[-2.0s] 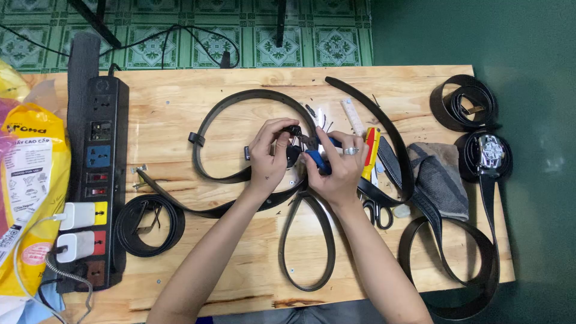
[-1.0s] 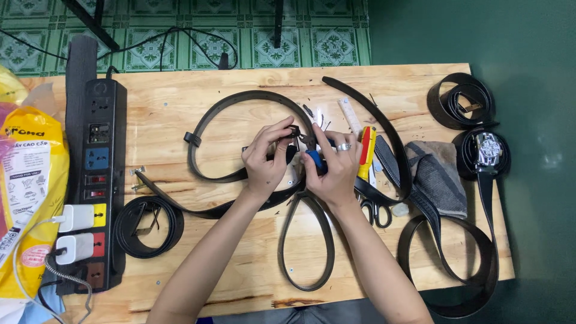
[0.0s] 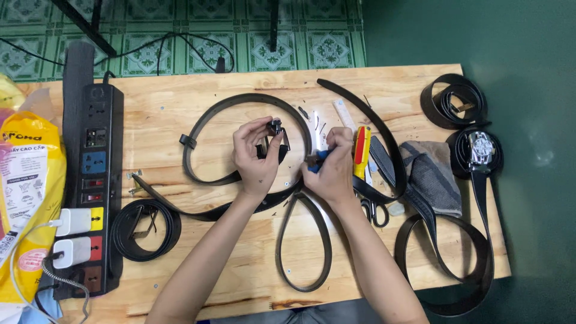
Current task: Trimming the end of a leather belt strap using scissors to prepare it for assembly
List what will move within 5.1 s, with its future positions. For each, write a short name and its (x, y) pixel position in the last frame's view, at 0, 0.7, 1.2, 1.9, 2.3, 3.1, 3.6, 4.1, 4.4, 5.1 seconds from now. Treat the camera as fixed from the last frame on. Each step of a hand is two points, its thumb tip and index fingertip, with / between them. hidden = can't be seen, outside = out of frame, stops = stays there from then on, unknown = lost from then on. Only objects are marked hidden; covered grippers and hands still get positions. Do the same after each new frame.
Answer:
blue-handled cutting pliers: (318, 158) (323, 155) (314, 150) (313, 151) (313, 150) (317, 150) (335, 148) (336, 150) (345, 143) (357, 147)
small black buckle clamp piece: (275, 126) (280, 129) (286, 136) (288, 138) (289, 138) (282, 131) (272, 148) (282, 144) (289, 141) (302, 136)
left hand: (280, 132)/(260, 123) (285, 132)/(274, 120) (290, 137)/(286, 129) (290, 136)/(292, 131) (291, 137)/(293, 134) (286, 133)/(277, 125) (292, 135)/(285, 136) (300, 143)/(297, 143) (282, 189)/(286, 184) (310, 144)/(307, 118)
right hand: (312, 160)/(329, 144) (311, 148)/(332, 142) (297, 150)/(313, 133) (300, 148)/(312, 132) (299, 148)/(310, 135) (316, 144)/(326, 161) (322, 137)/(329, 134) (318, 136)/(325, 136) (330, 134)/(339, 139) (353, 141)/(352, 121)

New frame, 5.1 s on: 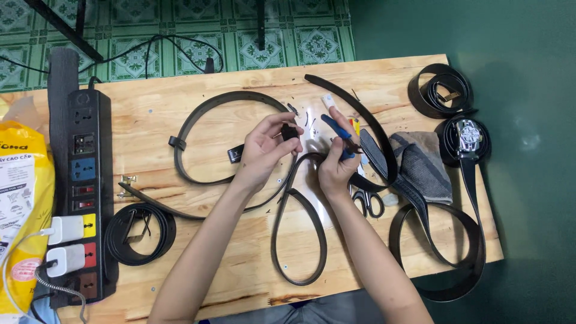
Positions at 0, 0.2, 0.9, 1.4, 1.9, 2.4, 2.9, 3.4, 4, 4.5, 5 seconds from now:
blue-handled cutting pliers: (344, 140) (336, 140) (308, 146) (305, 145) (303, 145) (304, 147) stops
small black buckle clamp piece: (290, 132) (294, 132) (279, 123) (282, 128) (283, 131) (283, 131) (282, 132) stops
left hand: (298, 141)/(294, 115) (303, 141)/(293, 123) (279, 127)/(281, 111) (284, 130)/(280, 116) (288, 136)/(284, 125) (287, 134)/(284, 123) (283, 132)/(281, 124) (281, 132)/(282, 127) (284, 134)/(281, 124) (280, 132)/(278, 133) (279, 132)/(280, 129)
right hand: (339, 135)/(337, 115) (334, 137)/(330, 125) (296, 149)/(307, 119) (292, 144)/(304, 121) (292, 144)/(303, 119) (289, 144)/(299, 123) (289, 144)/(297, 124) (287, 147)/(295, 126) (287, 147)/(295, 123) (284, 153)/(287, 127) (286, 148)/(294, 120)

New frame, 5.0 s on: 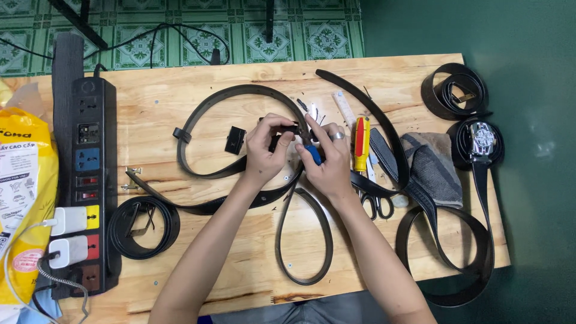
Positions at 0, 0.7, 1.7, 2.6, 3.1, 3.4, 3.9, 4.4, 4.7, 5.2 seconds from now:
blue-handled cutting pliers: (312, 147) (322, 152) (323, 145) (330, 143) (345, 132) (338, 128) (343, 122) (345, 120) (342, 126) (334, 134)
small black buckle clamp piece: (289, 130) (301, 144) (308, 136) (296, 124) (289, 118) (290, 117) (293, 121) (298, 122) (299, 123) (294, 122)
left hand: (291, 128)/(292, 124) (295, 135)/(302, 138) (301, 135)/(295, 136) (299, 130)/(297, 115) (292, 123)/(287, 109) (294, 123)/(289, 107) (295, 122)/(297, 110) (297, 124)/(300, 113) (298, 123)/(302, 114) (295, 124)/(295, 113)
right hand: (297, 144)/(306, 116) (289, 153)/(307, 126) (302, 139)/(313, 130) (316, 135)/(330, 139) (329, 121)/(341, 135) (318, 124)/(333, 139) (322, 125)/(336, 135) (327, 122)/(343, 128) (319, 126)/(346, 141) (314, 130)/(330, 148)

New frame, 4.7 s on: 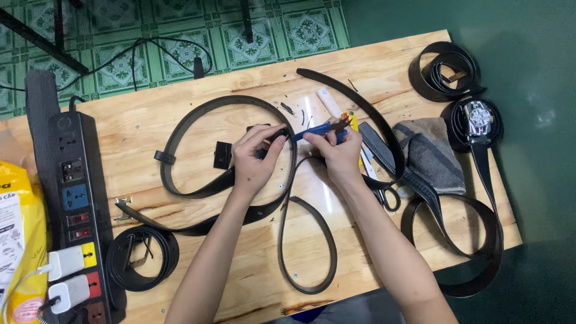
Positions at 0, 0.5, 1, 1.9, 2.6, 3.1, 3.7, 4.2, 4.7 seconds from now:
blue-handled cutting pliers: (329, 130) (321, 141) (318, 135) (297, 147) (297, 147) (296, 148) stops
small black buckle clamp piece: (283, 134) (278, 134) (270, 131) (272, 136) stops
left hand: (282, 135)/(284, 125) (279, 136)/(278, 124) (268, 132)/(273, 122) (263, 132)/(271, 126) (264, 131)/(269, 127) (266, 131)/(271, 127) (268, 136)/(272, 132) (263, 134)/(270, 135) (262, 130)/(270, 127)
right hand: (306, 133)/(335, 144) (300, 139)/(319, 156) (304, 144)/(304, 129) (283, 147)/(299, 131) (285, 148)/(295, 123) (284, 149)/(293, 123) (282, 148)/(289, 125) (280, 153)/(284, 135) (281, 149)/(285, 131)

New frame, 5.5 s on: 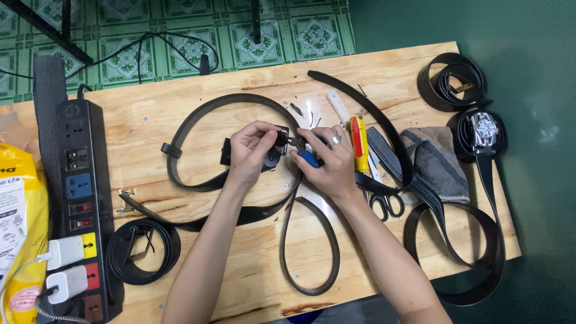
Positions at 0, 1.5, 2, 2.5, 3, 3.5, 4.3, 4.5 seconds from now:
blue-handled cutting pliers: (307, 150) (308, 152) (309, 148) (310, 142) (307, 143) (306, 143) (318, 148) (321, 148)
small black buckle clamp piece: (281, 139) (285, 139) (283, 134) (281, 127) (282, 129) (283, 129) (277, 122) (282, 132)
left hand: (275, 130)/(280, 128) (279, 133)/(283, 130) (285, 140)/(281, 131) (283, 135)/(277, 126) (281, 134)/(277, 119) (283, 136)/(280, 119) (277, 133)/(268, 112) (279, 139)/(275, 121)
right hand: (291, 150)/(298, 131) (291, 152)/(298, 129) (296, 150)/(310, 153) (301, 146)/(314, 150) (295, 148)/(310, 151) (297, 148)/(310, 151) (311, 141)/(319, 157) (314, 136)/(320, 154)

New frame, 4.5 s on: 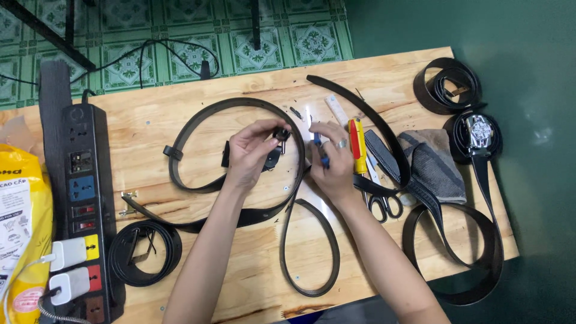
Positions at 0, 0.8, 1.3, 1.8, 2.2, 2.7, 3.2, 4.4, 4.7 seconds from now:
blue-handled cutting pliers: (320, 148) (305, 150) (306, 150) (305, 149) (307, 151) (306, 151) (305, 151) (306, 156) (306, 157)
small black buckle clamp piece: (281, 134) (280, 137) (281, 134) (281, 136) (283, 141) (282, 139) (281, 139) (281, 148) (281, 149)
left hand: (279, 141)/(274, 123) (274, 132)/(275, 125) (278, 135)/(276, 119) (278, 135)/(278, 124) (278, 136)/(278, 129) (278, 136)/(277, 129) (278, 135)/(276, 129) (280, 142)/(280, 138) (279, 142)/(281, 139)
right hand: (312, 137)/(318, 155) (298, 150)/(301, 124) (294, 147)/(300, 124) (293, 150)/(301, 125) (302, 150)/(302, 126) (303, 151)/(303, 125) (299, 151)/(301, 122) (305, 149)/(293, 134) (306, 148)/(293, 133)

